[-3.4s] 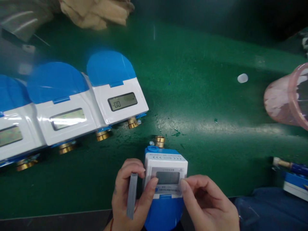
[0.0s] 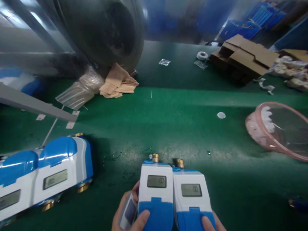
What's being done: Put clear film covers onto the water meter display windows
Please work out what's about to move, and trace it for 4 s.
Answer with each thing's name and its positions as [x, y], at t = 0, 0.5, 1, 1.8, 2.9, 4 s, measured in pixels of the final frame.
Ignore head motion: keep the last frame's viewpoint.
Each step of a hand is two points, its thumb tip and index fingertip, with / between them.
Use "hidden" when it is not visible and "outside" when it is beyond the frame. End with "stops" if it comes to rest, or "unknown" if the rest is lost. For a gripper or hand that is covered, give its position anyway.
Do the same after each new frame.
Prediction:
stack of film covers: hidden hidden hidden outside outside [109, 100]
blue and white water meter: [64, 167] [64, 167] [64, 167] [118, 215] [131, 187] [131, 187]
blue and white water meter: [15, 184] [15, 184] [15, 184] [15, 184] [76, 165] hidden
blue and white water meter: outside outside outside outside [31, 184] [171, 124]
blue and white water meter: outside outside outside outside outside [137, 112]

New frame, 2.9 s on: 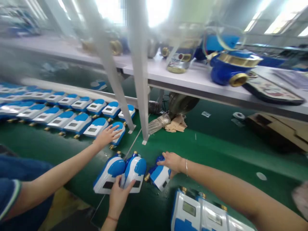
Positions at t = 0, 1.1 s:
stack of film covers: [122, 181] [178, 138]
blue and white water meter: [135, 173] [217, 169]
blue and white water meter: [110, 175] [188, 149]
left hand: [133, 178]/[128, 178] [188, 136]/[185, 134]
right hand: [163, 169]/[160, 162] [217, 168]/[215, 170]

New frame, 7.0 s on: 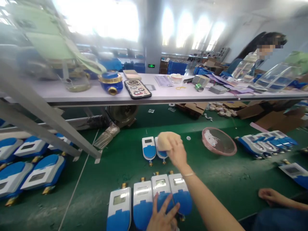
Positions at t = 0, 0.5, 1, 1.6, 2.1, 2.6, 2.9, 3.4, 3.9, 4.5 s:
stack of film covers: hidden hidden [117, 199] [146, 205] outside outside outside outside outside outside
tan wiping cloth: [167, 141] [191, 146] [134, 133] [119, 142] stops
right hand: [168, 150]/[169, 144] [178, 136]/[180, 133] [139, 128]/[141, 125] [160, 195]/[161, 199] [196, 217]/[190, 204] outside outside outside outside outside

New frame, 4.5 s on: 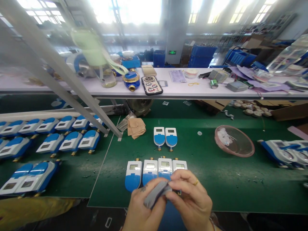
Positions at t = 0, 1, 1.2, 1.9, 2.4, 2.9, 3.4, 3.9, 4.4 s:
stack of film covers: [156, 194] [142, 194] [140, 193] [144, 186] [146, 181] [145, 180] [143, 175] [143, 176] [141, 180]
left hand: [162, 193]/[170, 186] [155, 189]/[160, 186] [153, 189]/[159, 186] [155, 184]/[160, 179] [155, 179]/[162, 177] [154, 177]/[161, 177] [153, 181]/[155, 176] [154, 176]/[157, 169] [151, 176]/[158, 167]
right hand: [170, 193]/[169, 188] [167, 190]/[155, 185] [165, 190]/[152, 185] [165, 188]/[157, 179] [168, 183]/[157, 176] unknown

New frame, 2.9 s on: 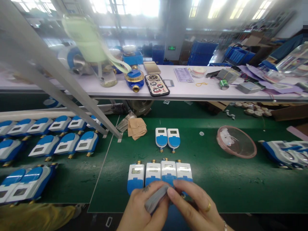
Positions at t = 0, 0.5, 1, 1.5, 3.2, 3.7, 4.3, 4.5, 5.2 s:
stack of film covers: [156, 198] [155, 195] [156, 197] [153, 201] [153, 202] [152, 203] [152, 203] [153, 202] [154, 204]
left hand: [166, 196]/[174, 194] [166, 199]/[168, 194] [167, 194]/[169, 184] [165, 195]/[170, 183] [164, 197]/[174, 187] [167, 197]/[173, 188] [166, 197]/[171, 193] [168, 197]/[170, 197] [171, 198]/[173, 196]

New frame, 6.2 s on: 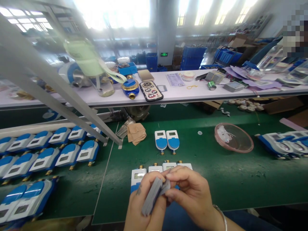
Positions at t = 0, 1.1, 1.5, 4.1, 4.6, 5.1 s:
stack of film covers: [153, 196] [154, 195] [157, 197] [191, 202] [190, 197] [173, 186]
right hand: [167, 195]/[168, 180] [166, 187]/[167, 180] [170, 188]/[171, 180] [198, 188]/[204, 184] [195, 182]/[198, 178] [207, 193]/[211, 188]

